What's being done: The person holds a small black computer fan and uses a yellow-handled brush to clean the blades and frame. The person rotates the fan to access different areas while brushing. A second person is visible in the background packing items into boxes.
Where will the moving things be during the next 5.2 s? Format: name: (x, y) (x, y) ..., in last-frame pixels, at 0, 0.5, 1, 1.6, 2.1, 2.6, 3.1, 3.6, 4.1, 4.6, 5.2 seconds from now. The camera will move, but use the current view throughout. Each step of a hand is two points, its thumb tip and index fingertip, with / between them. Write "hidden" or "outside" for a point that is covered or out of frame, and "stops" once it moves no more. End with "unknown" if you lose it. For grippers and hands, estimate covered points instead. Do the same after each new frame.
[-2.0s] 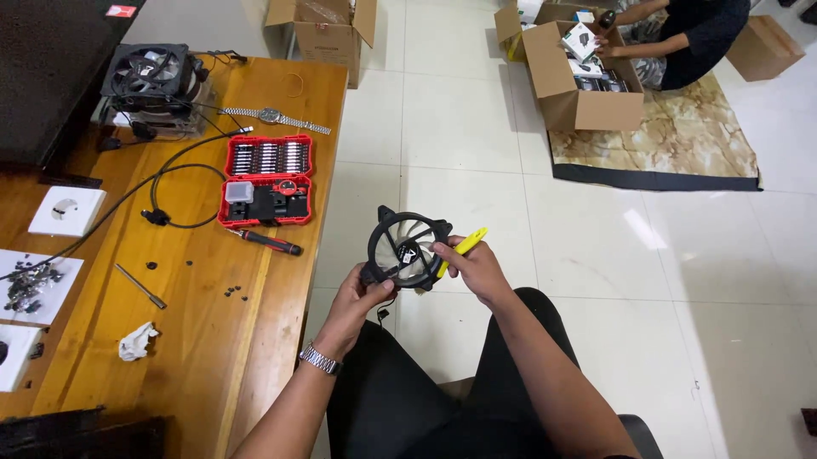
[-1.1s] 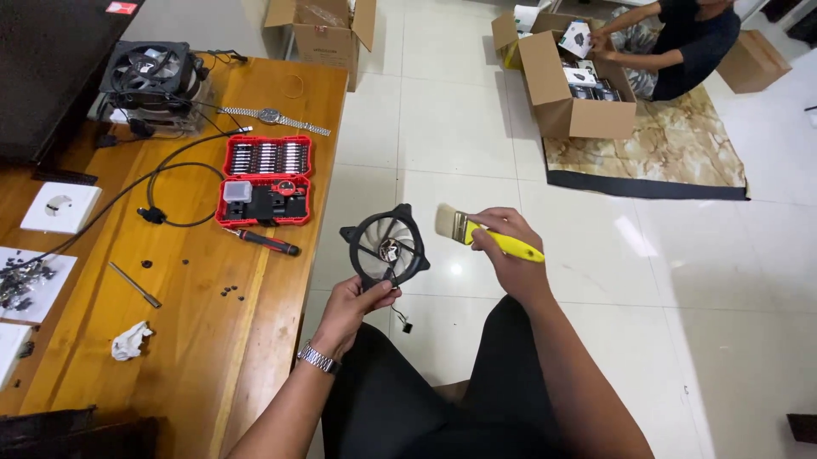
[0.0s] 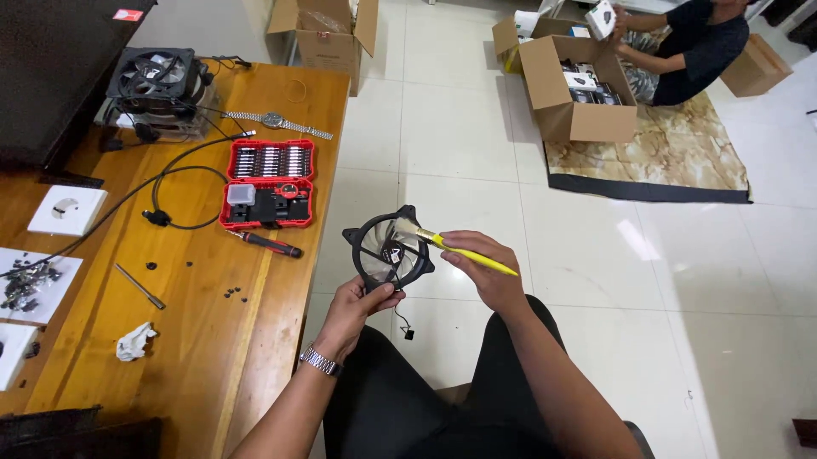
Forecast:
right hand: (445, 252)/(442, 240) (449, 251)/(444, 245) (438, 254)/(435, 248) (441, 250)/(438, 242) (442, 272)/(436, 270) (443, 269)/(438, 271) (452, 263)/(443, 261) (444, 267)/(436, 264) (442, 267)/(430, 264) (440, 265)/(429, 261) (461, 239)/(445, 227)

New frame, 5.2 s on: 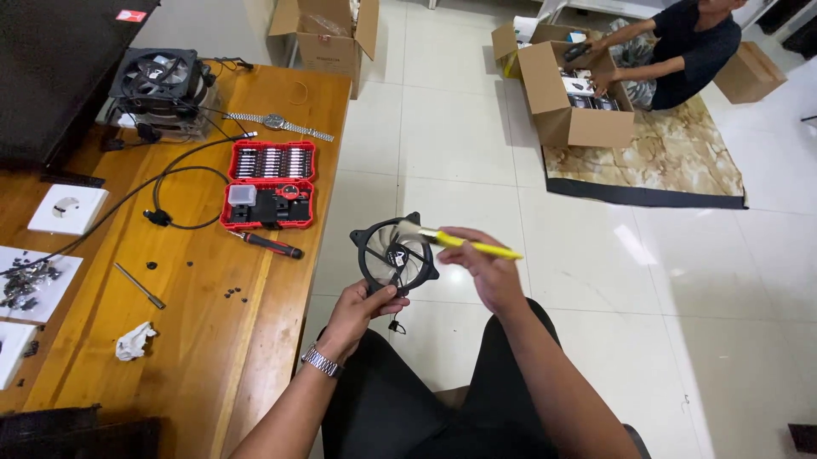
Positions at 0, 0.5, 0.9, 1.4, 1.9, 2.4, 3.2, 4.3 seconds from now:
yellow-handled brush: (457, 241) (462, 236) (457, 239) (454, 251) (452, 253) (437, 263) (433, 260) (443, 250)
right hand: (462, 241)/(445, 229) (469, 233)/(456, 227) (466, 236)/(451, 229) (457, 251)/(447, 247) (456, 252)/(444, 247) (431, 270)/(426, 260) (428, 265)/(425, 264) (440, 256)/(439, 251)

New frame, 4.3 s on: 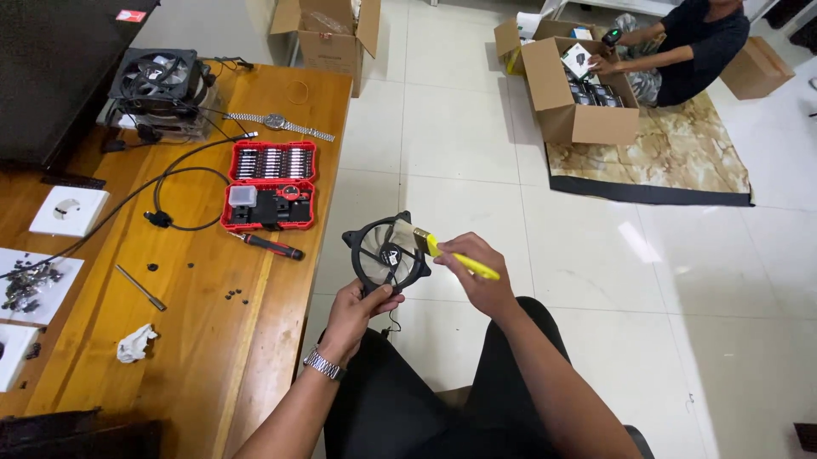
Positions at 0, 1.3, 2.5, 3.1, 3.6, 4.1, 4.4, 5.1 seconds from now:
small black computer fan: (388, 254) (398, 258) (395, 256) (369, 244) (391, 248) (393, 256) (398, 260) (409, 276)
yellow-handled brush: (444, 251) (476, 246) (449, 256) (474, 244) (466, 292) (488, 304) (495, 303) (500, 324)
left hand: (390, 285)/(392, 285) (399, 291)/(402, 287) (396, 288)/(398, 288) (373, 273)/(380, 278) (392, 284)/(394, 276) (393, 292)/(397, 283) (386, 291)/(384, 274) (374, 297)/(383, 267)
right hand: (441, 257)/(440, 251) (437, 246)/(438, 234) (416, 246)/(413, 235) (454, 237)/(454, 224) (447, 284)/(443, 273) (457, 299)/(454, 273) (461, 300)/(451, 277) (466, 321)/(451, 301)

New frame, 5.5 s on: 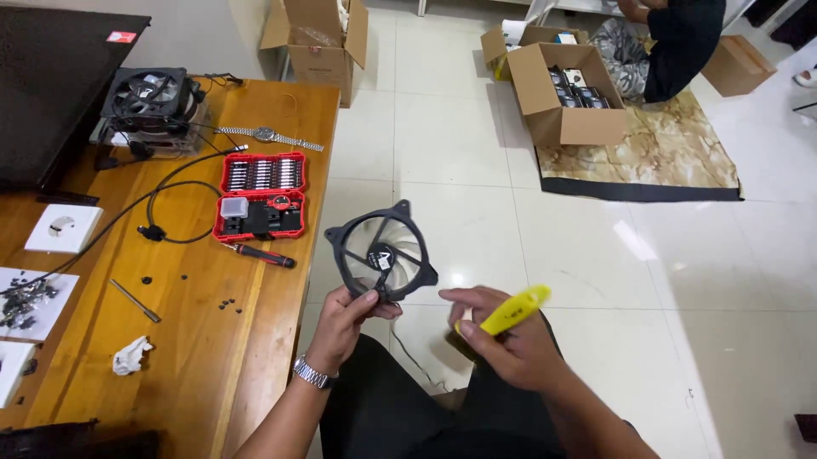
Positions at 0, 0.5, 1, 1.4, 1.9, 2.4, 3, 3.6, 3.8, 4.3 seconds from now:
small black computer fan: (382, 256) (409, 290) (419, 307) (414, 307) (415, 306) (418, 305) (413, 263) (374, 221) (378, 225) (409, 251)
yellow-handled brush: (500, 319) (625, 282) (607, 287) (587, 302) (579, 296) (577, 284) (608, 270) (556, 289) (503, 297) (534, 253)
left hand: (376, 292)/(389, 296) (367, 338)/(379, 379) (371, 358)/(383, 377) (366, 357)/(382, 372) (368, 353)/(384, 368) (374, 356)/(391, 369) (380, 313)/(381, 324) (369, 278)/(367, 283) (376, 285)/(372, 284) (382, 306)/(386, 308)
right hand: (462, 323)/(443, 295) (577, 310)/(502, 248) (556, 287)/(605, 361) (518, 294)/(594, 362) (510, 292)/(574, 362) (513, 278)/(583, 344) (521, 293)/(513, 232) (510, 295)/(465, 252) (468, 304)/(423, 257) (484, 265)/(464, 221)

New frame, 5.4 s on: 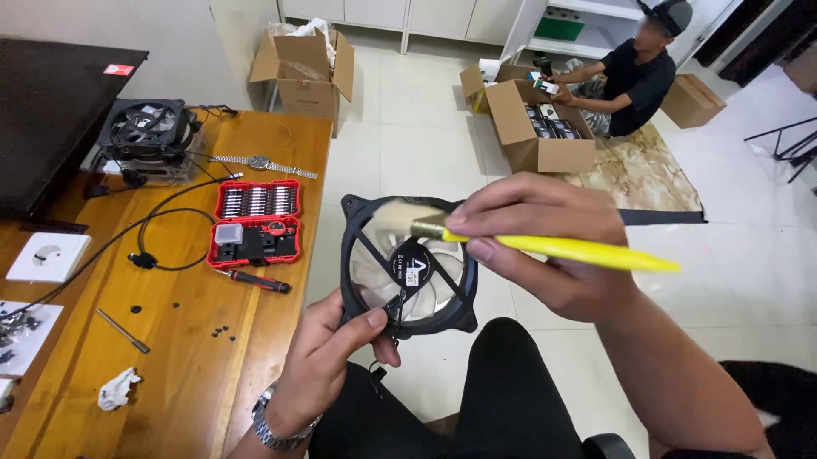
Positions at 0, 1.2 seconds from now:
yellow-handled brush: (511, 238) (451, 260)
left hand: (382, 311)/(388, 328) (388, 290)/(385, 302)
right hand: (471, 245)/(456, 230) (425, 265)/(414, 263)

